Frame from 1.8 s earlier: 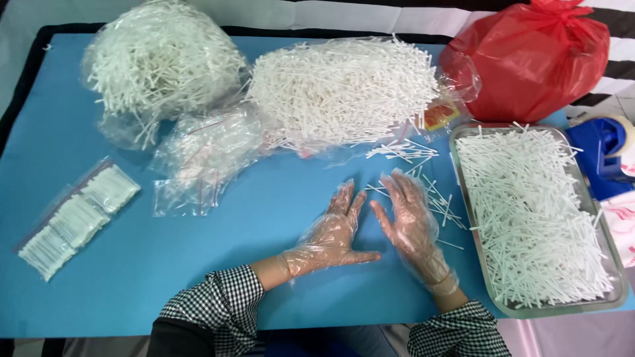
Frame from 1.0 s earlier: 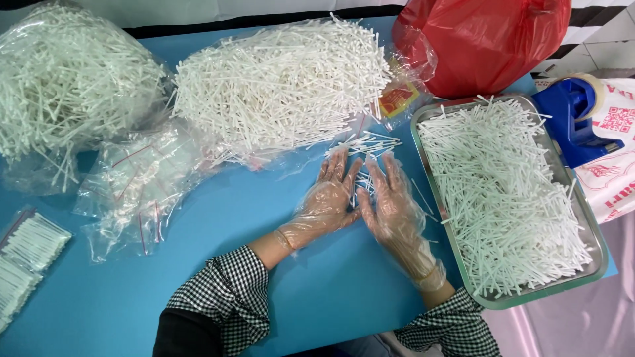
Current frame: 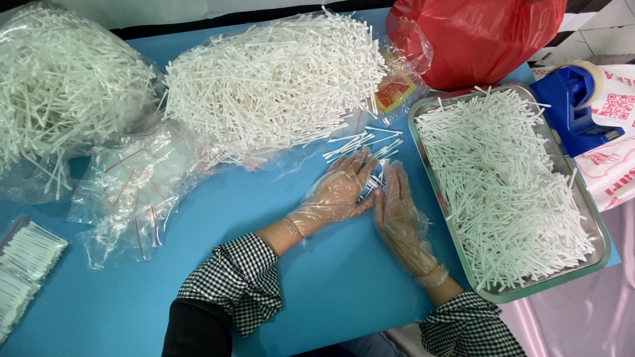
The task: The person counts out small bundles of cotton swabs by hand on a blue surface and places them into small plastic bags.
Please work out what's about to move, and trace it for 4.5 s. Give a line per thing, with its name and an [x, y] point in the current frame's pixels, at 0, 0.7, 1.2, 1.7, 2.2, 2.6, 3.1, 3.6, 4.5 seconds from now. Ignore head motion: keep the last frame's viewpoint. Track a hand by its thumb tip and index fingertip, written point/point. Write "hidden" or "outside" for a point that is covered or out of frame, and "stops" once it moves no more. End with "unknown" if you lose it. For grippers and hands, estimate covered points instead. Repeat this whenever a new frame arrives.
small bundle of cotton swabs: hidden hidden [365, 170] [357, 169] [358, 157] [377, 181] [386, 175] [388, 185] hidden
small loose pile of cotton swabs: [371, 169] [373, 157] [380, 172] [372, 171] [367, 177] [363, 182] [356, 191] stops
left hand: [379, 201]/[377, 159] [363, 202]/[362, 157] [353, 181]/[352, 163] [340, 173]/[341, 171] [344, 168]/[335, 156] [380, 186]/[378, 167] [360, 192]/[364, 164] [381, 206]/[381, 172] [359, 205]/[361, 194]
right hand: [375, 191]/[384, 166] [364, 157]/[378, 138] [363, 197]/[371, 154] [365, 176]/[363, 158] [377, 171]/[377, 148] [352, 194]/[371, 141] [378, 163]/[365, 158] [385, 167]/[359, 161] [340, 205]/[338, 184]

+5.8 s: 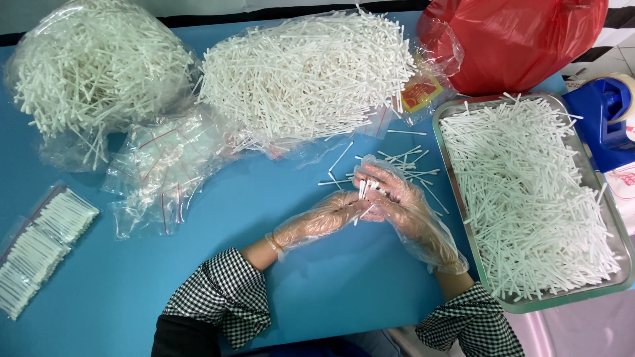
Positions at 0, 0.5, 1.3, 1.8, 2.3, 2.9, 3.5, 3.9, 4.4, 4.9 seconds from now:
small bundle of cotton swabs: [365, 192] [341, 173] [346, 215] [343, 209] [332, 189] [337, 215] [310, 234] [275, 212] [256, 206] [260, 207]
left hand: [383, 204]/[385, 216] [355, 175]/[367, 172] [362, 216]/[365, 222] [361, 209]/[364, 227] [334, 193]/[348, 208] [344, 218]/[349, 223] [314, 236]/[319, 246] [274, 209]/[272, 200] [243, 205]/[243, 192] [251, 222]/[249, 192]
right hand: [370, 194]/[364, 166] [394, 173]/[391, 155] [349, 215]/[343, 201] [355, 207]/[353, 192] [342, 221]/[337, 211] [337, 224]/[333, 204] [305, 230]/[298, 219] [267, 193]/[264, 184] [268, 184]/[253, 172] [274, 215]/[263, 192]

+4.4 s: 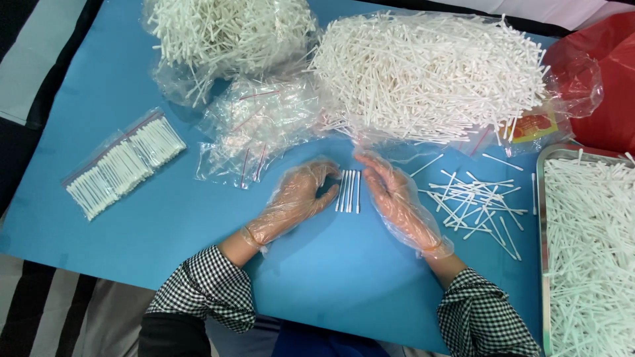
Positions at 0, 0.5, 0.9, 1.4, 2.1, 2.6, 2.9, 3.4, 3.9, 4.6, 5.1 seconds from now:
small bundle of cotton swabs: hidden hidden hidden hidden [465, 186] [487, 180] [512, 176] [443, 201] [439, 200] [427, 196] [438, 202]
left hand: [337, 186]/[339, 174] [333, 205]/[339, 175] [373, 218]/[393, 189] [422, 190]/[426, 189] [447, 183]/[441, 184] [431, 191]/[428, 195] [436, 179]/[428, 183] [444, 210]/[444, 204] [444, 218]/[445, 221] [422, 205]/[422, 219] [446, 214]/[448, 215]
right hand: [366, 174]/[356, 158] [356, 205]/[354, 179] [428, 201]/[433, 178] [448, 207]/[458, 201] [464, 195]/[467, 194] [477, 189]/[479, 184] [494, 185]/[495, 181] [435, 206]/[437, 201] [434, 207]/[444, 201] [450, 211]/[453, 186] [429, 236]/[431, 231]

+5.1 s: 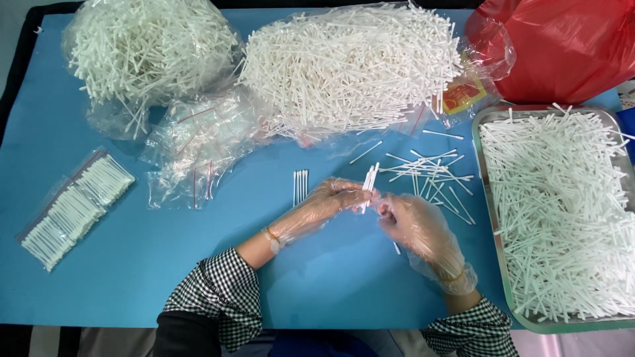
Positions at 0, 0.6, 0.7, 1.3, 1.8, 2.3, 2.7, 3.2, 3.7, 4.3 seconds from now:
small bundle of cotton swabs: [368, 185] [374, 192] [374, 194] [372, 207] [372, 209] [374, 206] [361, 192] [360, 184] [370, 218] [363, 197]
left hand: [376, 196]/[380, 196] [373, 204]/[379, 197] [367, 203]/[377, 198] [371, 213]/[374, 218] [375, 216]/[378, 224] [373, 216]/[378, 217] [369, 192]/[380, 203] [353, 186]/[361, 197] [376, 222]/[382, 223] [371, 200]/[382, 203]
right hand: [380, 219]/[382, 214] [373, 205]/[372, 176] [371, 201]/[364, 183] [369, 201]/[361, 168] [378, 203]/[371, 187] [376, 197]/[374, 187] [399, 191]/[401, 187] [361, 226]/[343, 213] [374, 208]/[375, 194] [405, 193]/[411, 192]

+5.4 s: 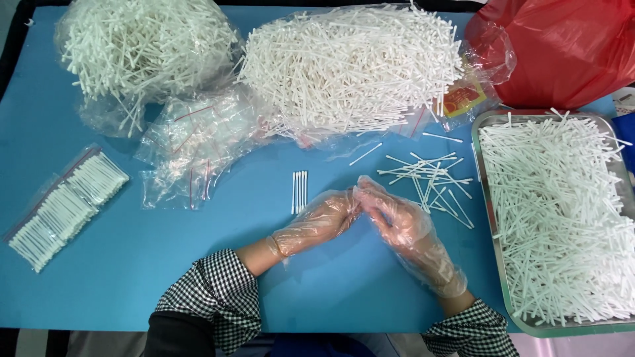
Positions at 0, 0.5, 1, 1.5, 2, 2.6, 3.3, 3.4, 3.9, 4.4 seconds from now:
small bundle of cotton swabs: hidden hidden [361, 235] [319, 201] [302, 193] [295, 192] [310, 187] stops
small loose pile of cotton swabs: [428, 177] [428, 177] [428, 177] [428, 177] [428, 177] [428, 177] [414, 182] [416, 178] [438, 178] [446, 172]
left hand: [360, 215]/[362, 212] [358, 220]/[356, 222] [368, 243]/[354, 250] [303, 197]/[299, 181] [280, 201]/[280, 180] [274, 202]/[275, 174] [365, 168]/[369, 162] [365, 160]/[366, 153] [366, 158]/[364, 160] [384, 174]/[387, 175]
right hand: [366, 209]/[356, 194] [363, 218]/[353, 202] [356, 232]/[347, 209] [318, 179]/[314, 171] [319, 185]/[304, 164] [313, 197]/[296, 169] [411, 182]/[405, 153] [408, 181]/[402, 153] [404, 170]/[399, 161] [425, 165]/[419, 157]

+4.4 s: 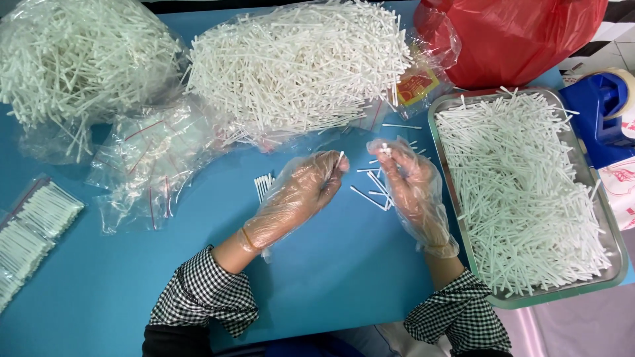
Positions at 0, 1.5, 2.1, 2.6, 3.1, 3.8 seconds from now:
small bundle of cotton swabs: [385, 151] [348, 189] [349, 192] [349, 207] [349, 201] [351, 200]
left hand: [337, 174]/[339, 174] [354, 194]/[358, 190] [344, 201]/[350, 203] [348, 214]/[351, 210] [350, 213]/[357, 207] [349, 210]/[356, 205]
right hand: [379, 159]/[374, 151] [365, 181]/[364, 148] [336, 195]/[330, 181] [341, 204]/[333, 184] [360, 190]/[358, 177] [363, 196]/[362, 186]

